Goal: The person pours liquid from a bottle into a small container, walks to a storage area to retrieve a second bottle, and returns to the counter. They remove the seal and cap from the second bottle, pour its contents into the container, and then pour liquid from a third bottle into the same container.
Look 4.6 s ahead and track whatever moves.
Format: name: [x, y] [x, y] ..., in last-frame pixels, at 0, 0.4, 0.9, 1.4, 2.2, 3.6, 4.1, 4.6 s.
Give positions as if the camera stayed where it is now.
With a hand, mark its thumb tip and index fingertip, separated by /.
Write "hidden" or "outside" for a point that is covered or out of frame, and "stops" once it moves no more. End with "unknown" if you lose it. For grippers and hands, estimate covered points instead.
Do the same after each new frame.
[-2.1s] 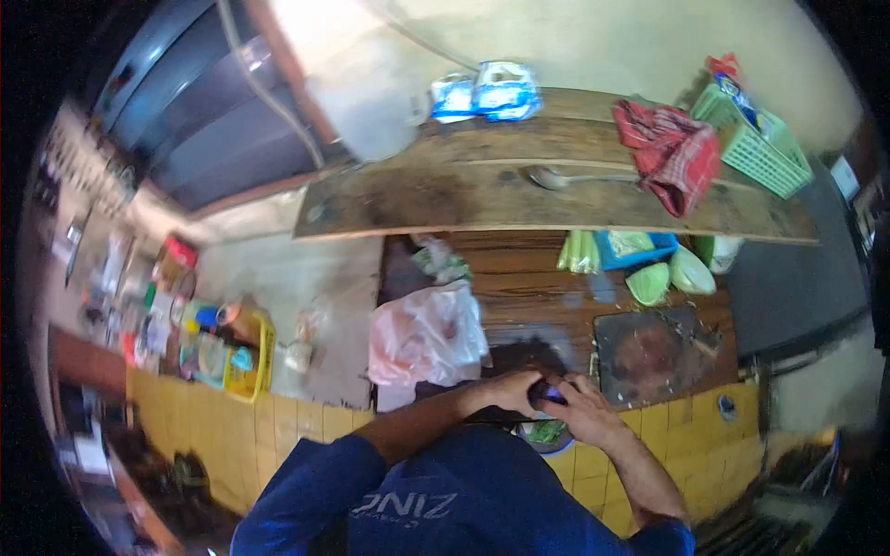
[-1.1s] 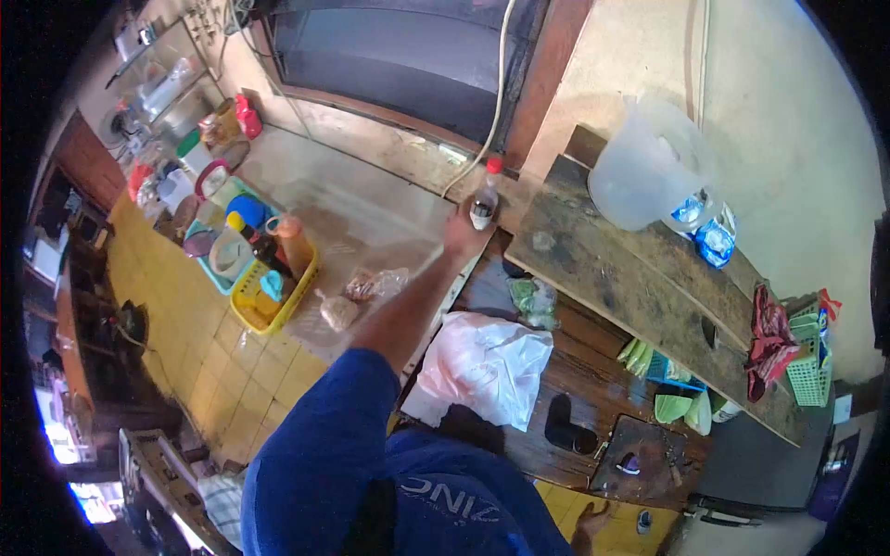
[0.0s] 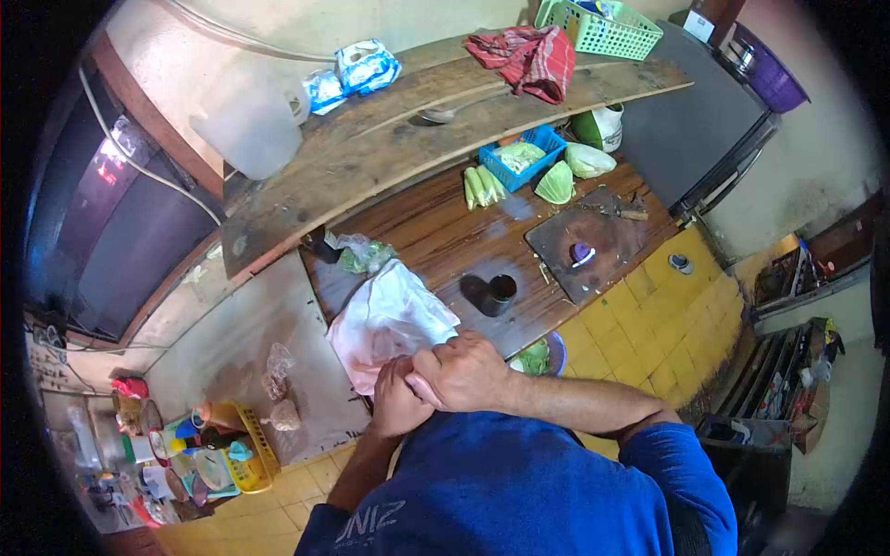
nearly empty clear sauce bottle: [420, 386] [437, 407] [535, 336] [556, 306] [568, 296] [550, 277] [569, 300] [558, 333]
red bottle cap: [358, 333] [480, 382] hidden hidden hidden hidden hidden hidden
left hand: [433, 380]/[418, 355] [485, 392]/[488, 369] [553, 317]/[532, 294] [518, 301]/[496, 270] [521, 306]/[508, 274] [517, 317]/[497, 280] [514, 316]/[496, 282] [516, 330]/[493, 300]
right hand: [413, 377]/[435, 366] [524, 384]/[509, 377] [554, 349]/[555, 308] [588, 321]/[585, 288] [616, 300]/[605, 261] [573, 270]/[569, 251] [580, 334]/[587, 295] [556, 378]/[577, 350]

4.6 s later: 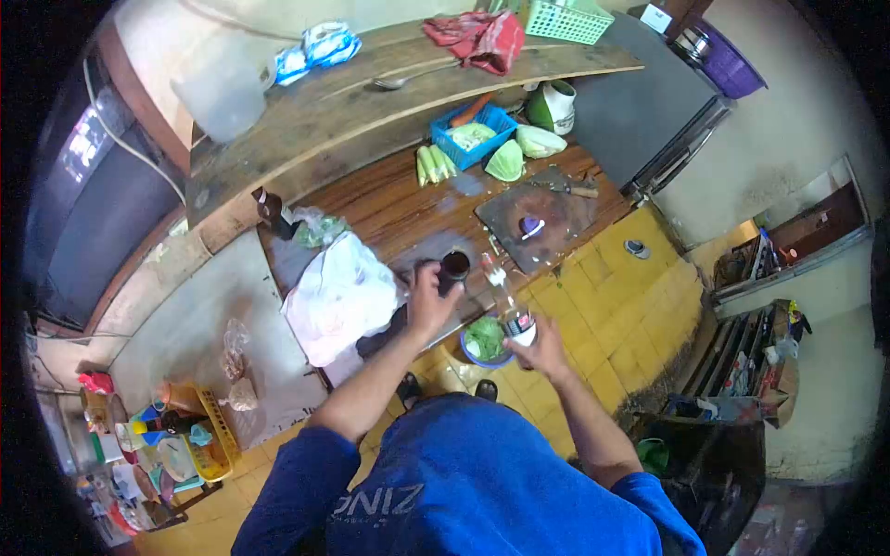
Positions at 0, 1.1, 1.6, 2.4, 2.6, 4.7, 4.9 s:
nearly empty clear sauce bottle: [512, 309] [482, 339] [491, 371] [485, 340] stops
red bottle cap: hidden [577, 326] [537, 347] [493, 369] stops
left hand: [465, 294]/[442, 265] [588, 364]/[598, 323] [538, 377]/[557, 349] [469, 332]/[464, 318] [466, 345]/[460, 337] [700, 300]/[700, 301] [709, 302]/[710, 303]
right hand: [509, 341]/[528, 313] [646, 341]/[654, 314] [588, 358]/[586, 366] [548, 435]/[552, 436] [567, 447]/[568, 452] [771, 390]/[768, 391] [793, 395]/[793, 396]

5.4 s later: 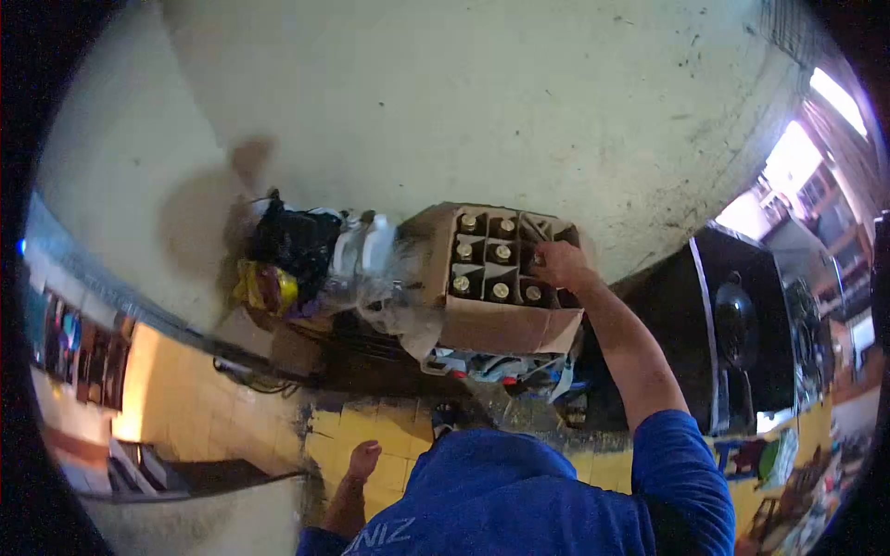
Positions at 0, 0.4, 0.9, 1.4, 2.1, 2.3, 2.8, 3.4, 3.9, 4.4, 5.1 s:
nearly empty clear sauce bottle: outside outside outside outside outside outside outside outside [550, 530] [517, 478] [451, 467]
full dark sauce bottle with gold neck: [537, 257] [677, 306] outside [678, 536] [703, 484] [709, 497] [726, 501] [711, 478] [703, 541] outside outside
gold foil seal: hidden [754, 352] outside [692, 540] [711, 492] [718, 499] [735, 500] hidden hidden hidden hidden
left hand: [379, 444]/[378, 438] [480, 396]/[483, 384] outside/[644, 549] outside/[686, 552] [700, 504]/[703, 498] [702, 517]/[706, 506] [716, 517]/[721, 505] [709, 494]/[710, 491] [690, 549]/[689, 549] outside outside
right hand: [535, 265]/[543, 251] [746, 361]/[748, 326] outside outside outside outside outside outside [561, 538]/[561, 527] [523, 470]/[524, 462] [467, 458]/[470, 459]

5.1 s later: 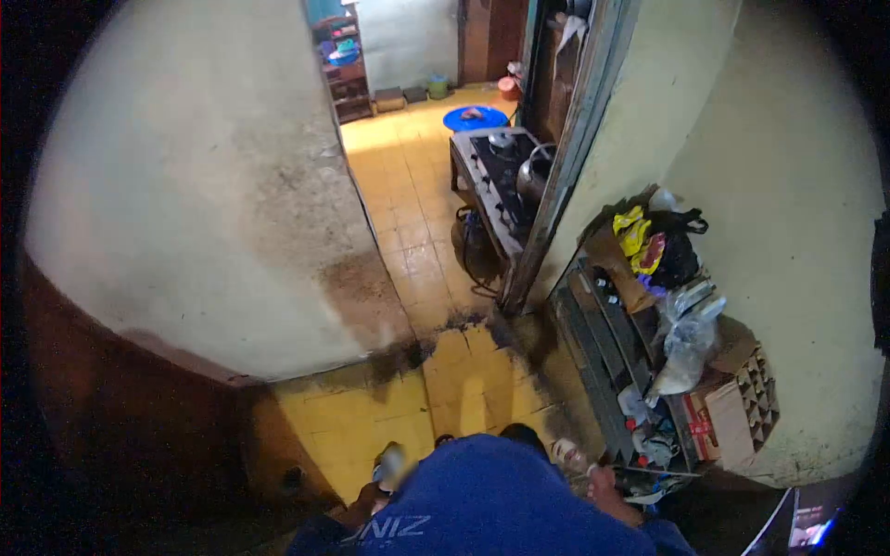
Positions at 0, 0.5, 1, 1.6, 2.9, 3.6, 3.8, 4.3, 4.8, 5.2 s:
nearly empty clear sauce bottle: [573, 459] [495, 275] [430, 167] [439, 155] hidden [444, 55] [441, 57] [432, 63] [433, 80] [428, 68]
red bottle cap: hidden hidden hidden [459, 157] hidden hidden hidden hidden hidden [431, 68]
full dark sauce bottle with gold neck: [387, 470] [389, 391] hidden hidden [368, 86] [386, 86] [387, 72] [402, 51] [417, 49] [420, 50]
gold foil seal: hidden hidden hidden hidden [368, 86] [382, 74] [386, 72] [401, 49] [413, 46] [418, 48]
left hand: [396, 491]/[389, 482] [394, 370]/[386, 367] [418, 322]/[412, 326] [372, 202]/[369, 206] [372, 87]/[371, 87] [391, 87]/[389, 87] [392, 72]/[390, 72] [407, 52]/[403, 53] [423, 48]/[417, 52] [425, 51]/[420, 53]
right hand: [595, 465]/[591, 468] [510, 273]/[514, 280] [450, 172]/[452, 174] [452, 156]/[456, 158] [452, 115]/[454, 118] [451, 62]/[453, 63] [448, 62]/[451, 64] [436, 69]/[439, 70] [436, 88]/[438, 89] [432, 70]/[432, 72]

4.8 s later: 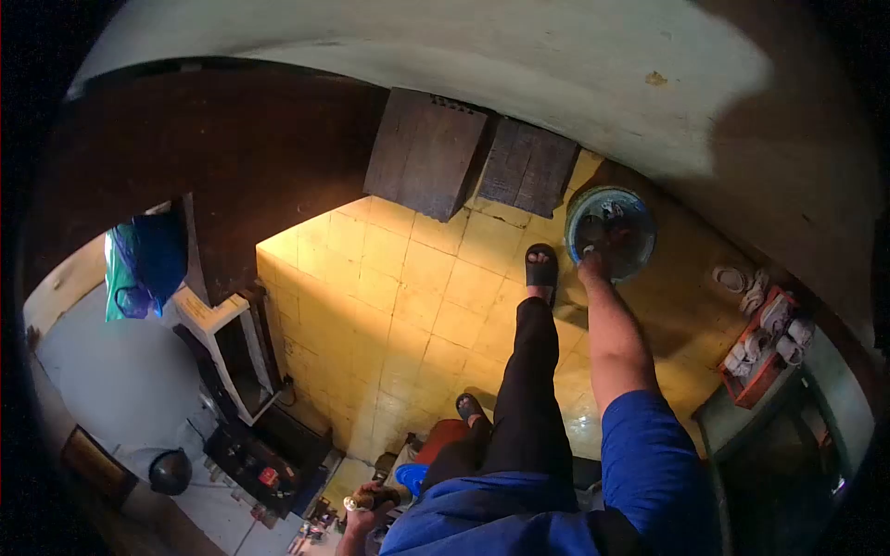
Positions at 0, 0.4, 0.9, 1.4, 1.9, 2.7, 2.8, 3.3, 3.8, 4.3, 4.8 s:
nearly empty clear sauce bottle: [594, 234] [585, 254] hidden hidden hidden hidden hidden hidden hidden hidden hidden
full dark sauce bottle with gold neck: [373, 499] [378, 506] [317, 546] [293, 538] [287, 538] [299, 532] [297, 533] [302, 547] outside outside [333, 555]
gold foil seal: [353, 503] [365, 510] [305, 540] [280, 540] [278, 540] [292, 538] [290, 537] [301, 546] [317, 554] outside outside
left hand: [394, 506]/[378, 489] [399, 505]/[381, 495] [323, 551]/[309, 540] [295, 540]/[290, 535] [286, 537]/[286, 537] [303, 536]/[294, 528] [300, 537]/[292, 530] [300, 541]/[301, 540] [321, 553]/[322, 553] [328, 555]/[328, 555] [331, 555]/[330, 553]
right hand: [579, 256]/[588, 250] [535, 343]/[542, 330] outside/[300, 549] [277, 546]/[272, 545] [277, 546]/[273, 545] [287, 544]/[284, 543] [287, 543]/[284, 541] [300, 552]/[297, 549] outside outside outside

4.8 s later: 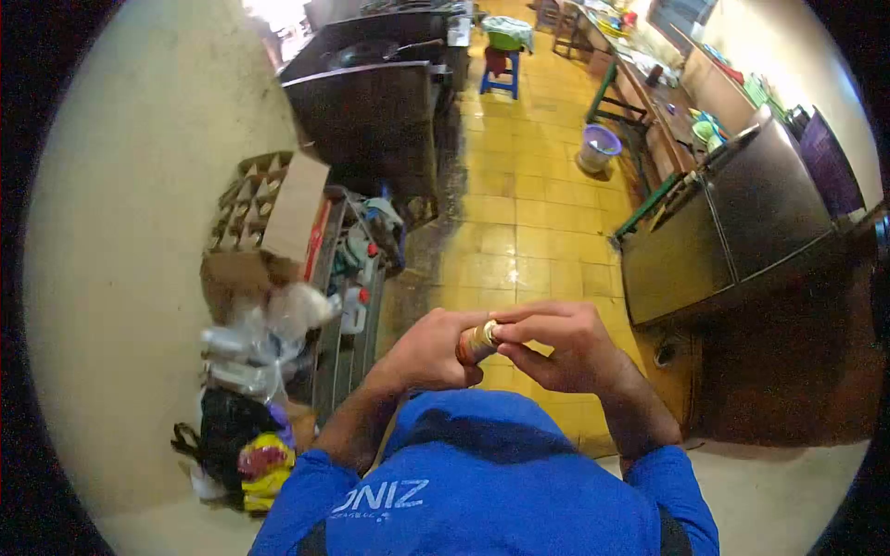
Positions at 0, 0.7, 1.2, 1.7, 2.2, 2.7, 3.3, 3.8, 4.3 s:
full dark sauce bottle with gold neck: [466, 349] [510, 147] [563, 94] [570, 52] [579, 32] [619, 32] [617, 23] stops
gold foil seal: [487, 335] [530, 141] [576, 88] [591, 50] [608, 31] [640, 35] [624, 28] [617, 20] [623, 16]
left hand: [480, 370]/[498, 327] [508, 153]/[522, 153] [564, 95]/[568, 98] [571, 53]/[576, 57] [578, 32]/[583, 35] [624, 36]/[631, 39] [624, 30]/[624, 26] [618, 26]/[620, 24] [621, 21]/[624, 22]
right hand: [504, 346]/[503, 331] [540, 128]/[538, 131] [586, 82]/[592, 84] [601, 45]/[606, 47] [607, 29]/[607, 31] [634, 31]/[634, 33] [627, 26]/[628, 29] [622, 20]/[622, 17] [626, 14]/[627, 14]

